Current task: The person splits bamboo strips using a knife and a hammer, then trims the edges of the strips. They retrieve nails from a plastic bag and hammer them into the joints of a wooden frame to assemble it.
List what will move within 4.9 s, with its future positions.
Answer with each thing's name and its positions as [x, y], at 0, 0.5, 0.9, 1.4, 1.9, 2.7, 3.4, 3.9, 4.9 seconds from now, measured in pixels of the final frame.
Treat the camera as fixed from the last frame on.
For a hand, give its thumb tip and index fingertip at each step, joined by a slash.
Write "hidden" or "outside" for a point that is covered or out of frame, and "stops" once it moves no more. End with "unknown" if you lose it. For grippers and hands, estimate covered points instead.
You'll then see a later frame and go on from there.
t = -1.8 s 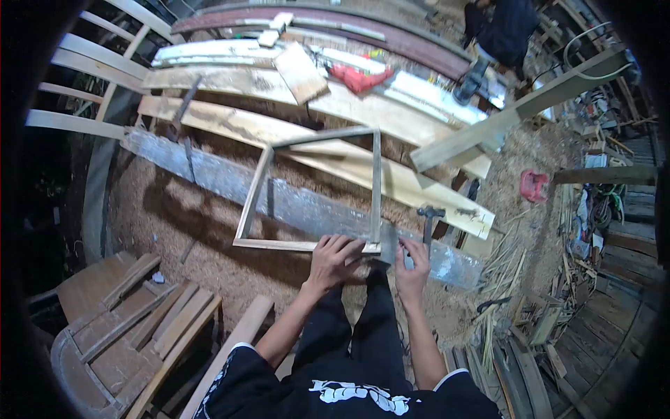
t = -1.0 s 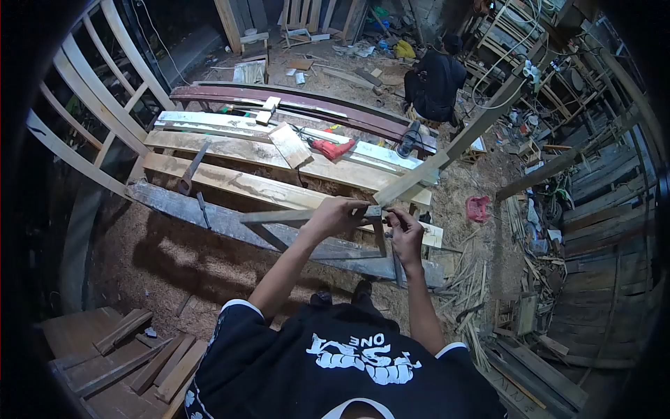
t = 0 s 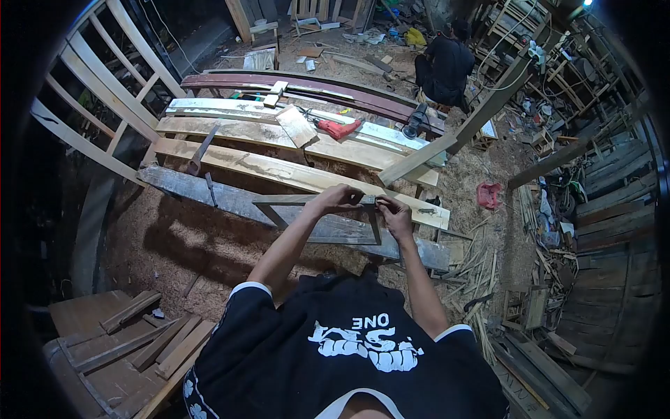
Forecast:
rectangular wooden frame: [319, 218] [325, 204] [325, 208] [333, 214] [333, 216] [325, 206] stops
left hand: [360, 207]/[358, 199] [373, 202]/[369, 198] [375, 211]/[370, 205] [382, 218]/[383, 208] [371, 214]/[370, 205] [357, 233]/[362, 226] [314, 199]/[308, 188] [262, 154]/[260, 144] [261, 150]/[261, 142]
right hand: [378, 204]/[377, 197] [388, 199]/[390, 195] [387, 207]/[390, 201] [398, 217]/[399, 213] [401, 208]/[403, 205] [417, 208]/[419, 206] [346, 184]/[350, 174] [269, 158]/[274, 152] [277, 157]/[279, 157]

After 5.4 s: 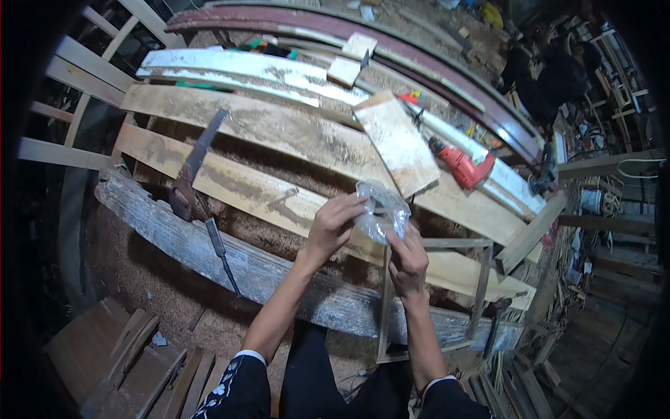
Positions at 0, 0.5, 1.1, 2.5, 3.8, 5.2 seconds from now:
clear plastic bag of nails: [381, 212] [416, 217] [439, 203] [329, 202] [331, 223] [335, 206]
left hand: [351, 221]/[365, 206] [392, 219]/[409, 201] [410, 217]/[423, 197] [326, 220]/[317, 205] [317, 221]/[320, 193] [319, 211]/[328, 192]
right hand: [392, 249]/[387, 228] [415, 257]/[416, 241] [427, 239]/[439, 226] [336, 220]/[340, 204] [345, 227]/[348, 198] [348, 203]/[344, 179]

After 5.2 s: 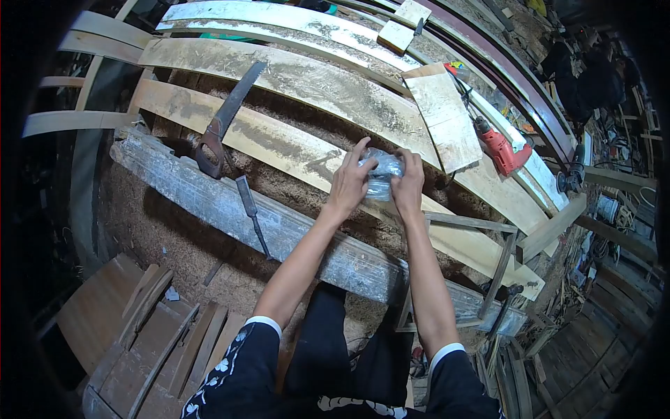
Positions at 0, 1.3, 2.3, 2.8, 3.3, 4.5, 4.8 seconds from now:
clear plastic bag of nails: [381, 175] [380, 187] [376, 191] [366, 188] [367, 186] [377, 201] [377, 201]
left hand: [364, 178]/[377, 160] [367, 189]/[370, 170] [366, 191]/[378, 178] [355, 191]/[370, 171] [352, 198]/[361, 171] [483, 306]/[491, 293] [502, 264]/[511, 251]
right hand: [394, 173]/[394, 148] [389, 182]/[398, 178] [396, 189]/[404, 176] [383, 192]/[379, 177] [367, 196]/[369, 188] [489, 299]/[493, 297] [503, 281]/[507, 279]

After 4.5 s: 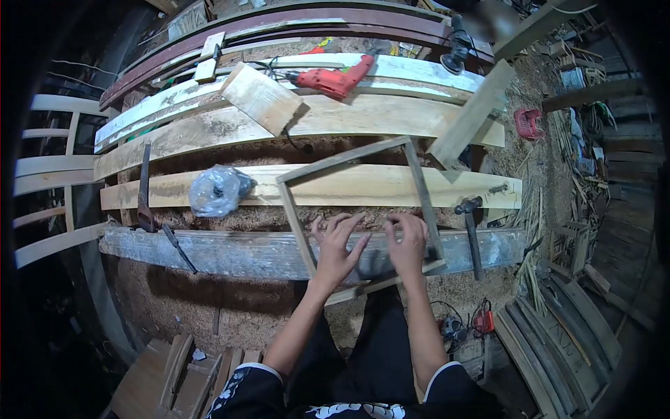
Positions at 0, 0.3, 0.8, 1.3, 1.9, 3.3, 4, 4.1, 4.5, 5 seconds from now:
rectangular wooden frame: [361, 218] [361, 218] [377, 233] [384, 309] [367, 310] [370, 309] [383, 311] [378, 308] [383, 287] [380, 293]
dark metal hammer: [472, 230] [472, 230] [472, 230] [472, 230] [472, 230] [472, 230] [472, 230] [472, 230] [472, 224] [486, 249]
left hand: [365, 236]/[362, 216] [396, 181]/[393, 160] [421, 167]/[425, 154] [469, 304]/[506, 278] [468, 316]/[498, 297] [492, 300]/[503, 289] [514, 293]/[517, 281] [514, 284]/[518, 276] [511, 248]/[516, 244] [515, 284]/[517, 278]
right hand: [384, 226]/[388, 222] [425, 200]/[429, 196] [455, 205]/[455, 199] [521, 298]/[518, 282] [524, 298]/[522, 286] [516, 299]/[514, 287] [516, 291]/[517, 275] [518, 274]/[517, 259] [466, 236]/[477, 218] [477, 254]/[482, 245]

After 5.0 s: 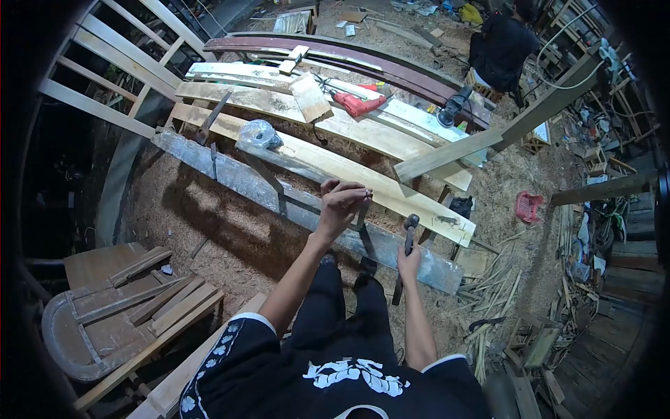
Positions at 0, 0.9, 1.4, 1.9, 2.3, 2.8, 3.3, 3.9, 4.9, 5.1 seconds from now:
rectangular wooden frame: [301, 183] [286, 195] stops
dark metal hammer: [407, 245] [392, 259] [394, 257] [390, 251] [379, 250] stops
left hand: [369, 201]/[369, 194] [355, 209]/[362, 203] [355, 209]/[361, 202] [361, 210]/[361, 203] [362, 216]/[360, 209] [361, 220]/[361, 213] [361, 220]/[361, 214] [361, 216]/[361, 210] [358, 213]/[365, 207] [354, 215]/[361, 210]
right hand: [399, 245]/[408, 244] [378, 262]/[385, 266] [380, 259]/[387, 265] [379, 255]/[382, 261] [371, 253]/[382, 247] [367, 262]/[378, 252] [361, 264]/[374, 252] [363, 261]/[372, 259] [369, 257]/[380, 264] [364, 259]/[374, 259]

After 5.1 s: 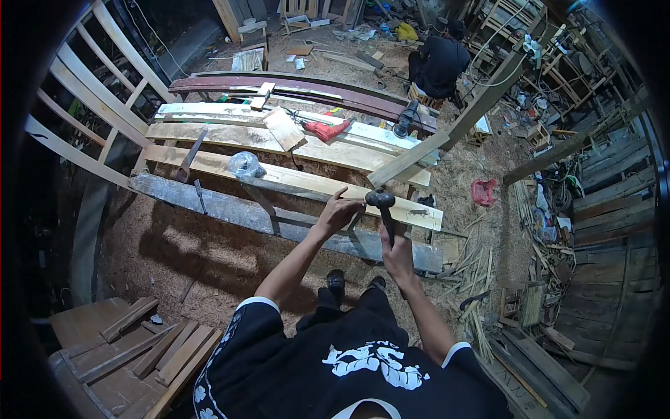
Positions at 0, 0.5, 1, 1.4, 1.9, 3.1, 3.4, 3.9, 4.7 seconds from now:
right hand: [383, 226]/[386, 231] [380, 232]/[383, 224] [376, 230]/[382, 223] [378, 230]/[381, 227] [381, 227]/[388, 223] [378, 229]/[384, 223] [380, 220]/[385, 228] [385, 218]/[390, 213] [387, 210]/[391, 203]

